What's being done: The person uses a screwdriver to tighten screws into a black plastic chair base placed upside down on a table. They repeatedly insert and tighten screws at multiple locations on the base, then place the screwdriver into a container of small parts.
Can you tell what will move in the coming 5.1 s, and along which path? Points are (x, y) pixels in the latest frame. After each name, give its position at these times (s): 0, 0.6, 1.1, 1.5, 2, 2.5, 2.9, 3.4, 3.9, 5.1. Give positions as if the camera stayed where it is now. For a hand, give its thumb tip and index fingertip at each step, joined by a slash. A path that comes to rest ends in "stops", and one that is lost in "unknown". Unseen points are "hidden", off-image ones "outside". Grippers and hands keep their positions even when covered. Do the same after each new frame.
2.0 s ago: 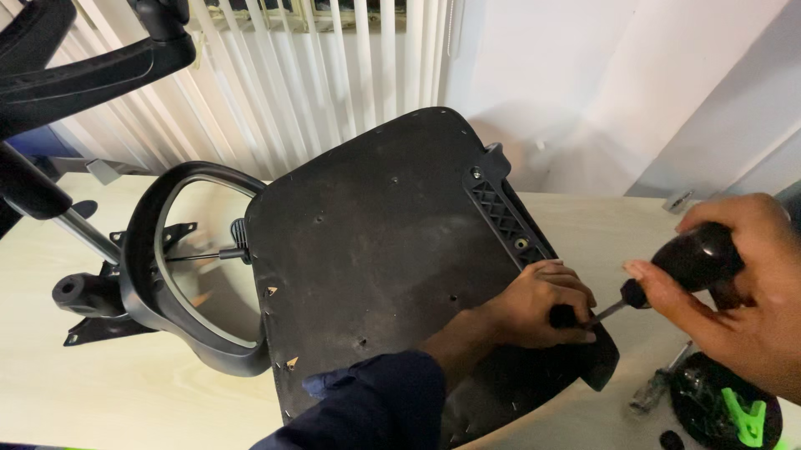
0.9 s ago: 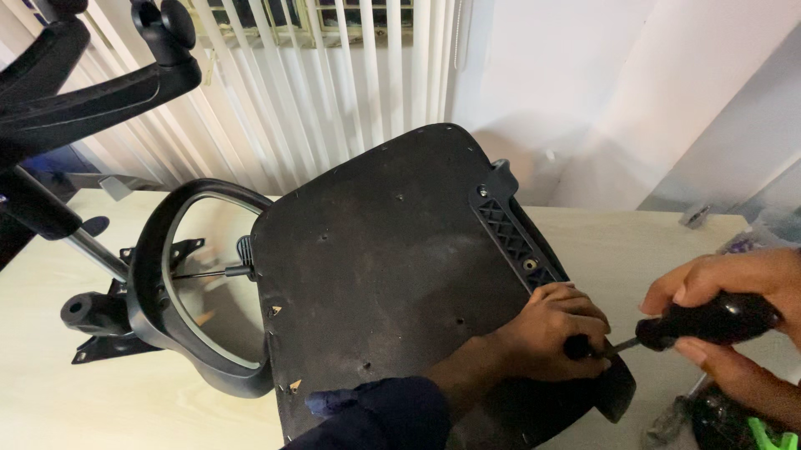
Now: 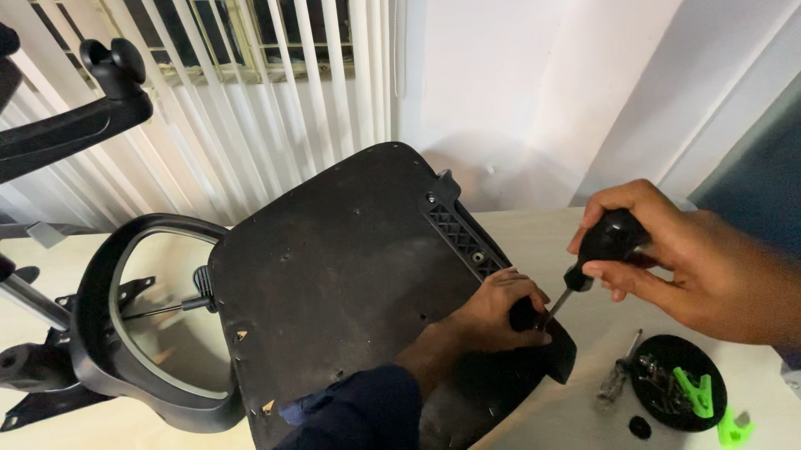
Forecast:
black-handled screwdriver: (593, 259) (597, 263) (588, 267) (571, 290) (606, 273) (578, 274) (568, 270) (575, 288) (597, 280) (570, 270)
right hand: (595, 277)/(583, 224) (605, 279)/(594, 223) (595, 283)/(582, 230) (566, 319)/(560, 264) (590, 283)/(617, 246) (555, 299)/(574, 250) (550, 279)/(566, 248) (570, 309)/(566, 287) (590, 298)/(583, 273) (554, 292)/(554, 270)

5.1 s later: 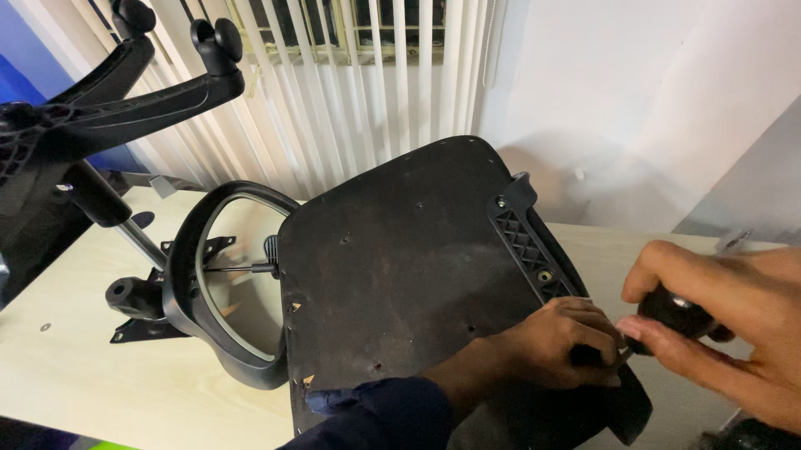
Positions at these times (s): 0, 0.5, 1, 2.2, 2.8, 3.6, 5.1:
black-handled screwdriver: (661, 318) (663, 322) (681, 335) (671, 323) (674, 334) (686, 313) (682, 329)
left hand: (615, 385)/(606, 373) (609, 382)/(614, 369) (611, 378)/(617, 361) (610, 380)/(610, 361) stops
right hand: (633, 339)/(639, 313) (634, 340)/(634, 316) (670, 362)/(667, 347) (647, 336)/(660, 321) (664, 356)/(658, 327) (643, 327)/(664, 287) (649, 330)/(667, 331)

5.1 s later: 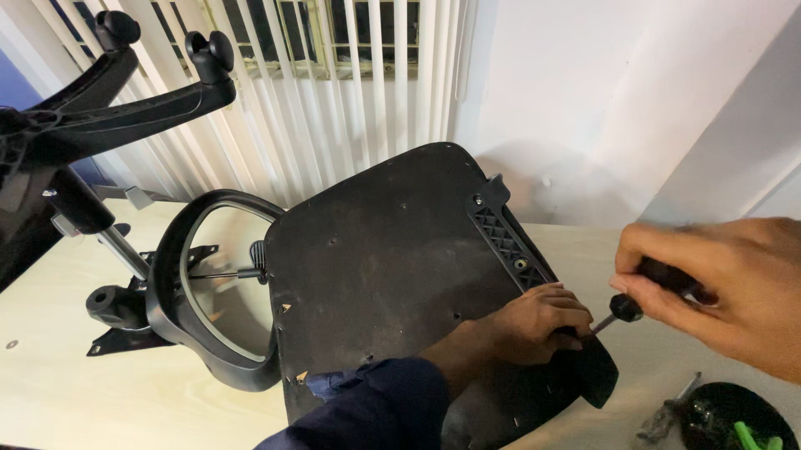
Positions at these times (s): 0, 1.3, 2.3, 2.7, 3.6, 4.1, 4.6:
black-handled screwdriver: (647, 290) (639, 284) (672, 288) (677, 295) (645, 311) (657, 300) (651, 314)
right hand: (620, 293)/(635, 293) (615, 285)/(633, 262) (665, 310)/(663, 252) (688, 328)/(679, 286) (636, 334)/(650, 303) (642, 312)/(655, 278) (636, 327)/(655, 299)

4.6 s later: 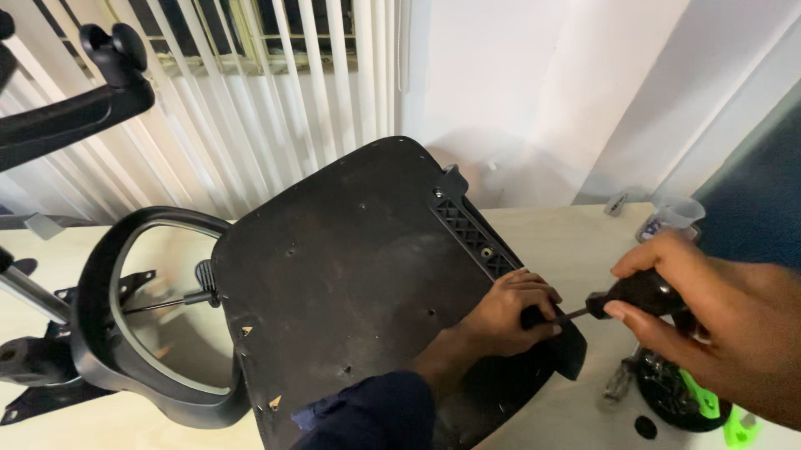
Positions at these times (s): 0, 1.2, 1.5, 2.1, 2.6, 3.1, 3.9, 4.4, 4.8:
black-handled screwdriver: (626, 297) (610, 313) (612, 318) (621, 310) (618, 307) (619, 287) (616, 277) (625, 286) (621, 277)
right hand: (614, 312)/(627, 282) (608, 337)/(604, 311) (598, 342)/(600, 317) (614, 330)/(619, 307) (619, 333)/(607, 307) (591, 292)/(604, 273) (612, 288)/(625, 259) (624, 317)/(624, 284) (623, 297)/(635, 268)

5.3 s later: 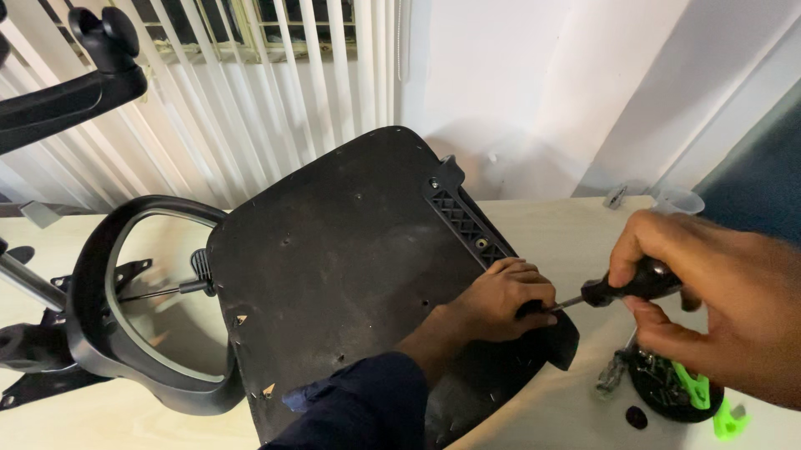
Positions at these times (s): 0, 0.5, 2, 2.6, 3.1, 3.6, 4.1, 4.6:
black-handled screwdriver: (625, 285) (620, 267) (611, 243) (612, 249) (614, 268) (615, 269) (621, 271) (636, 264)
left hand: (554, 324)/(546, 311) (558, 327)/(548, 313) (576, 324)/(553, 313) (569, 324)/(550, 310) (564, 327)/(549, 309) (561, 328)/(544, 313) (558, 327)/(545, 313) (552, 326)/(548, 316)
right hand: (617, 313)/(620, 273) (607, 278)/(621, 246) (595, 259)/(590, 221) (613, 268)/(589, 224) (599, 281)/(609, 240) (607, 282)/(607, 232) (599, 279)/(610, 250) (610, 247)/(643, 221)

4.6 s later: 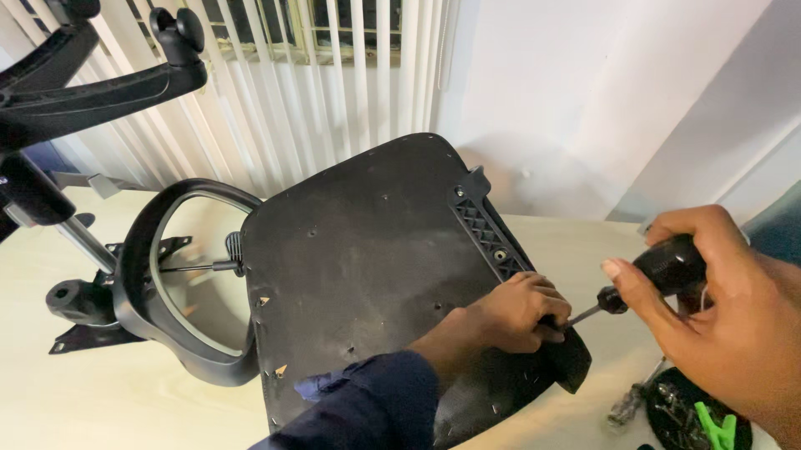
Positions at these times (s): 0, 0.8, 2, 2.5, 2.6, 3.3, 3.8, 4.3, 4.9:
black-handled screwdriver: (642, 281) (637, 269) (631, 273) (604, 266) (612, 263) (673, 275) (612, 285) (592, 299) (600, 305)
left hand: (557, 341)/(555, 330) (559, 340)/(558, 323) (558, 337)/(554, 322) (558, 339)/(549, 324) (560, 339)/(551, 322) (554, 340)/(555, 316) (557, 338)/(553, 322) (549, 346)/(549, 332) (541, 345)/(554, 322)
right hand: (617, 262)/(654, 239) (621, 250)/(638, 233) (614, 275)/(630, 242) (586, 279)/(591, 222) (597, 272)/(602, 217) (680, 284)/(694, 244) (597, 300)/(611, 257) (581, 300)/(585, 272) (596, 314)/(575, 283)

